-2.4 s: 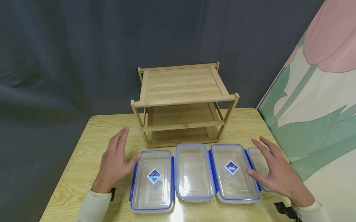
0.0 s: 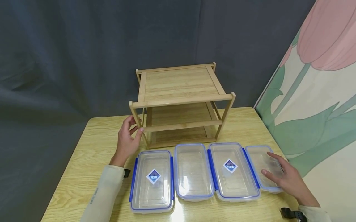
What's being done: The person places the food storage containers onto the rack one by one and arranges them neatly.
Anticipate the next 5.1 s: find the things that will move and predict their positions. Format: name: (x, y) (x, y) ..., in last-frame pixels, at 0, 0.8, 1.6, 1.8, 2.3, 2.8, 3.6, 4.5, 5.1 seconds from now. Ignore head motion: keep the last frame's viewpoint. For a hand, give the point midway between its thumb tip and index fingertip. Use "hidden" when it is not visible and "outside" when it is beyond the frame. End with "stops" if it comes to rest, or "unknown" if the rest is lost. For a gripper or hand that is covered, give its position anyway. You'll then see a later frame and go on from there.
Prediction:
small deep clear container with light blue rim: (264, 168) (264, 167) (267, 167) (269, 165) (273, 163) (275, 161) (271, 151) (264, 138) (255, 125)
right hand: (269, 160) (271, 159) (274, 158) (276, 157) (281, 155) (286, 152) (284, 141) (277, 127) (270, 114)

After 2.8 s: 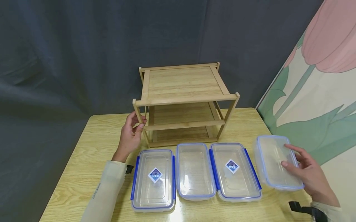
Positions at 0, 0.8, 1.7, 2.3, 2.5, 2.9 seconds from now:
small deep clear container with light blue rim: (278, 162) (275, 152) (268, 139) (260, 126) (251, 118) (241, 107)
right hand: (288, 153) (287, 143) (282, 129) (275, 116) (266, 108) (255, 97)

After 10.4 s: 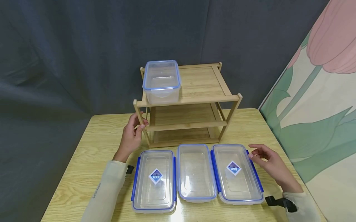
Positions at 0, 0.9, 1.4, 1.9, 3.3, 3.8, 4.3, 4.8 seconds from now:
large clear container with blue clips and diamond label: (237, 174) (237, 174) (237, 175) (239, 173) (242, 167) (245, 164) (246, 158) (247, 150)
right hand: (253, 150) (248, 156) (250, 155) (251, 155) (257, 147) (261, 143) (264, 135) (264, 126)

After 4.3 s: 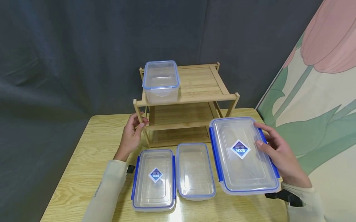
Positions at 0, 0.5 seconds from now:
large clear container with blue clips and diamond label: (244, 155) (244, 147)
right hand: (261, 133) (261, 124)

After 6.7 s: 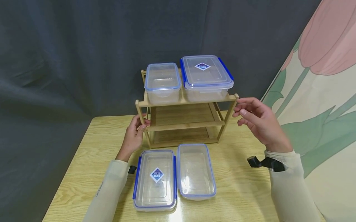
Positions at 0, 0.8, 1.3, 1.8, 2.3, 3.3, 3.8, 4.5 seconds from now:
right hand: (243, 107) (224, 140) (217, 159) (215, 175) (215, 179) (215, 179) (216, 178) (218, 174)

